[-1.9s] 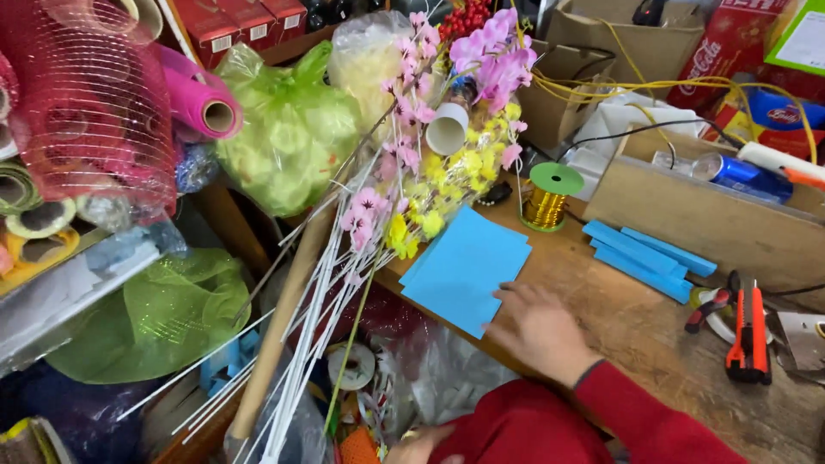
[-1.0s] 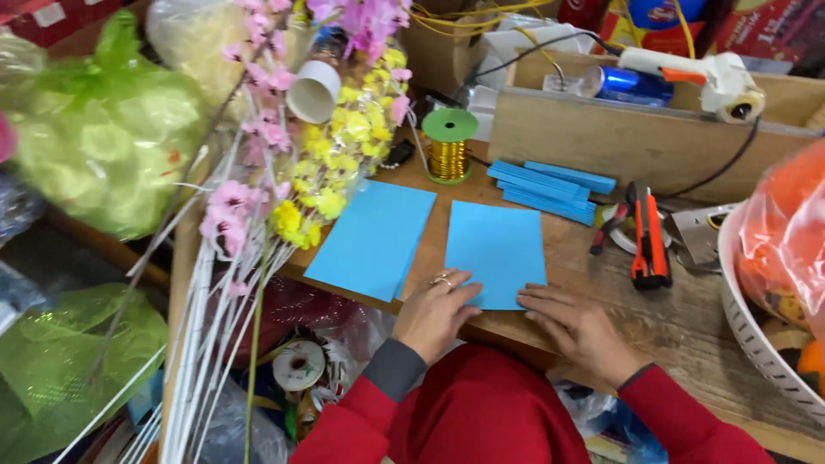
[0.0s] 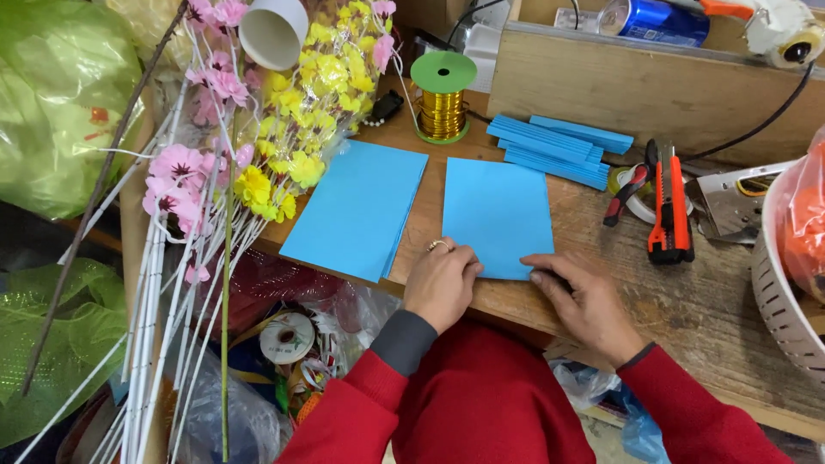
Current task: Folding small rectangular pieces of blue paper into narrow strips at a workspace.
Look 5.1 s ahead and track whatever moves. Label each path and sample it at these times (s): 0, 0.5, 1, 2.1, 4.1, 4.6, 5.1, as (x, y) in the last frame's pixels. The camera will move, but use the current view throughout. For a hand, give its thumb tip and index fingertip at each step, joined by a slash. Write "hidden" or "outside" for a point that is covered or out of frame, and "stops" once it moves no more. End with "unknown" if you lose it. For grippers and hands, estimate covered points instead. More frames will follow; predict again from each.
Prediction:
left hand: (477, 267)/(470, 268) (474, 263)/(468, 268) (492, 327)/(480, 276) (489, 325)/(472, 279) unknown
right hand: (532, 276)/(522, 261) (486, 329)/(485, 276) (488, 329)/(481, 275) (483, 323)/(477, 268) unknown

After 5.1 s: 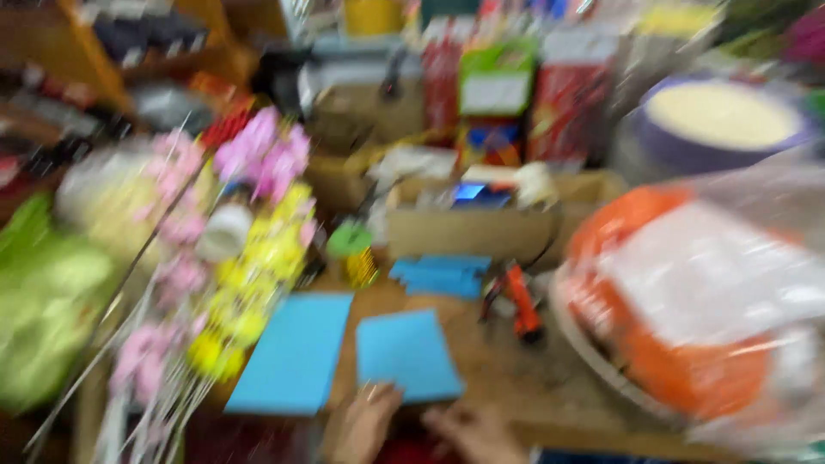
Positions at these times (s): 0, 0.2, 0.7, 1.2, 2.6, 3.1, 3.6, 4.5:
left hand: (392, 408)/(404, 395) (394, 401)/(401, 394) (394, 400)/(396, 396) (394, 413)/(399, 398) (394, 391)/(405, 377) (393, 373)/(401, 357) (391, 381)/(397, 354) (388, 402)/(395, 354)
right hand: (444, 417)/(450, 431) (448, 405)/(443, 379) (427, 391)/(420, 380) (431, 395)/(421, 390) (403, 430)/(391, 404) (397, 425)/(386, 395) (396, 426)/(382, 397) (397, 429)/(382, 401)

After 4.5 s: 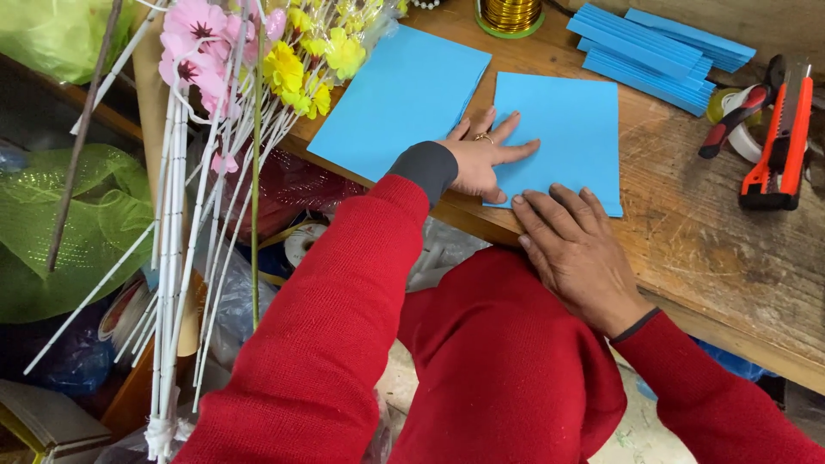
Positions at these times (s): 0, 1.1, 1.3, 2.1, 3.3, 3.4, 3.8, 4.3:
blue paper sheet: (556, 143) (554, 147) (554, 147) (555, 147) (558, 139) (552, 144) (561, 111) (549, 161)
left hand: (509, 201)/(534, 145) (506, 213)/(535, 148) (501, 213)/(535, 149) (485, 209)/(527, 153) (488, 187)/(490, 140) (481, 196)/(470, 157) (506, 199)/(520, 168) (507, 211)/(535, 195)
right hand: (521, 239)/(512, 200) (543, 249)/(540, 211) (571, 250)/(572, 210) (614, 250)/(618, 210) (540, 254)/(564, 188) (523, 247)/(532, 201) (583, 185)/(585, 177) (580, 247)/(588, 214)

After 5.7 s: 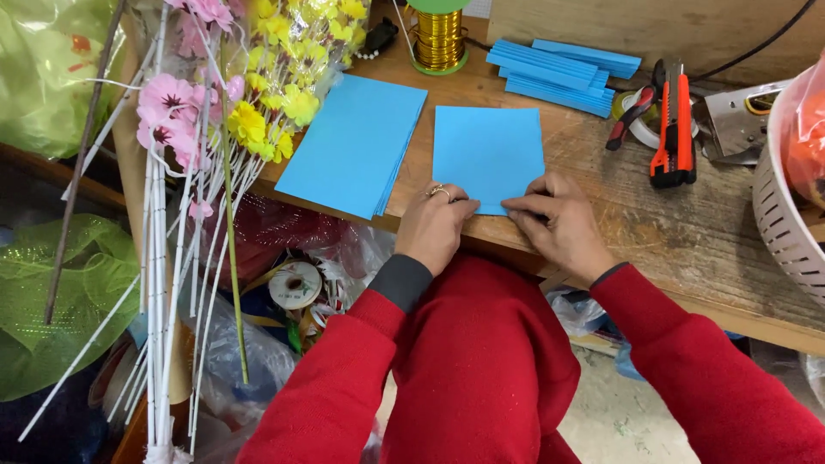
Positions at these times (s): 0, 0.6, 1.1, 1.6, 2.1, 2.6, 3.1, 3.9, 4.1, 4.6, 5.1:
blue paper sheet: (489, 159) (489, 159) (485, 162) (483, 160) (483, 159) (486, 161) (504, 177) (494, 167) stops
left hand: (465, 209)/(477, 207) (470, 208)/(479, 211) (467, 211)/(475, 212) (519, 247)/(518, 209) (478, 244)/(490, 205) (442, 241)/(435, 191) (442, 229)/(426, 221) (460, 212)/(471, 193) (459, 221)/(470, 213) (469, 214)/(471, 210) (471, 214)/(471, 213)
right hand: (512, 213)/(507, 205) (507, 233)/(492, 213) (537, 231)/(523, 214) (555, 231)/(537, 210) (561, 233)/(542, 211) (560, 233)/(547, 200) (491, 247)/(492, 221) (527, 216)/(526, 205) (528, 228)/(526, 216) (528, 221)/(525, 211) (524, 224)/(516, 216)

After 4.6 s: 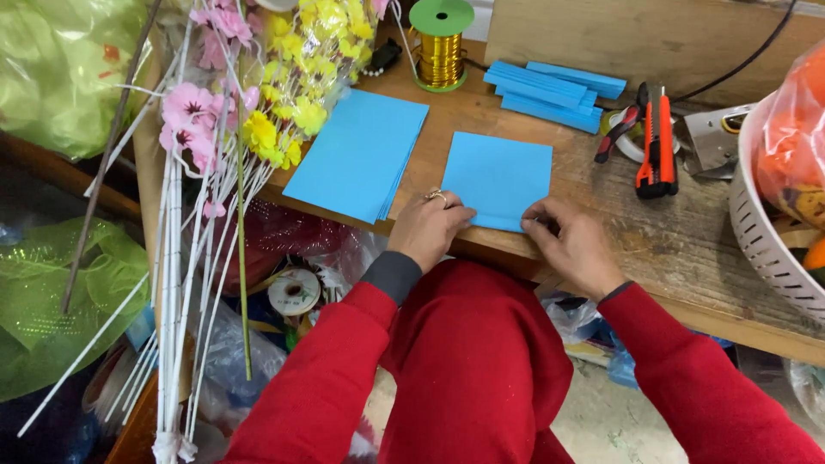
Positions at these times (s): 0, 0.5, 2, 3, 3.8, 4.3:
blue paper sheet: (496, 180) (496, 181) (495, 181) (498, 181) (475, 189) (477, 180)
left hand: (471, 220)/(472, 217) (471, 221)/(472, 220) (457, 243)/(481, 226) (440, 251)/(452, 209) (467, 234)/(447, 237) (469, 209)/(475, 198)
right hand: (526, 226)/(524, 217) (523, 229)/(515, 222) (528, 251)/(511, 234) (557, 251)/(537, 232) (475, 246)/(476, 227) (520, 221)/(512, 207)

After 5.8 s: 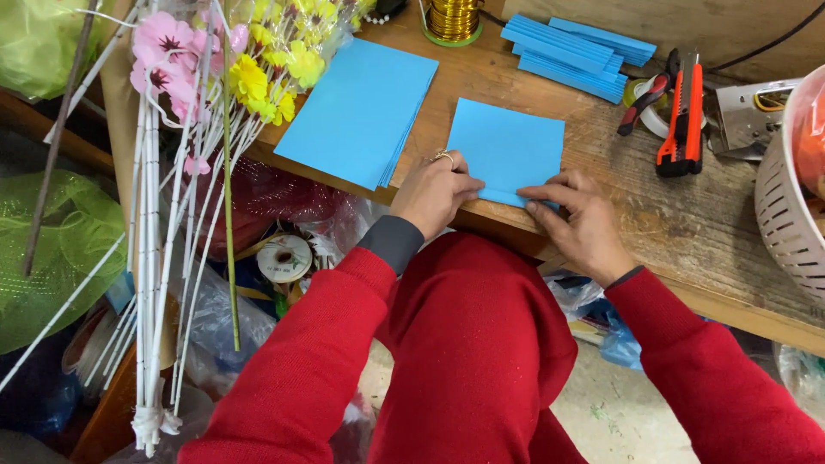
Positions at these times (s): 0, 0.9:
left hand: (478, 191)/(481, 189) (474, 225)/(477, 192)

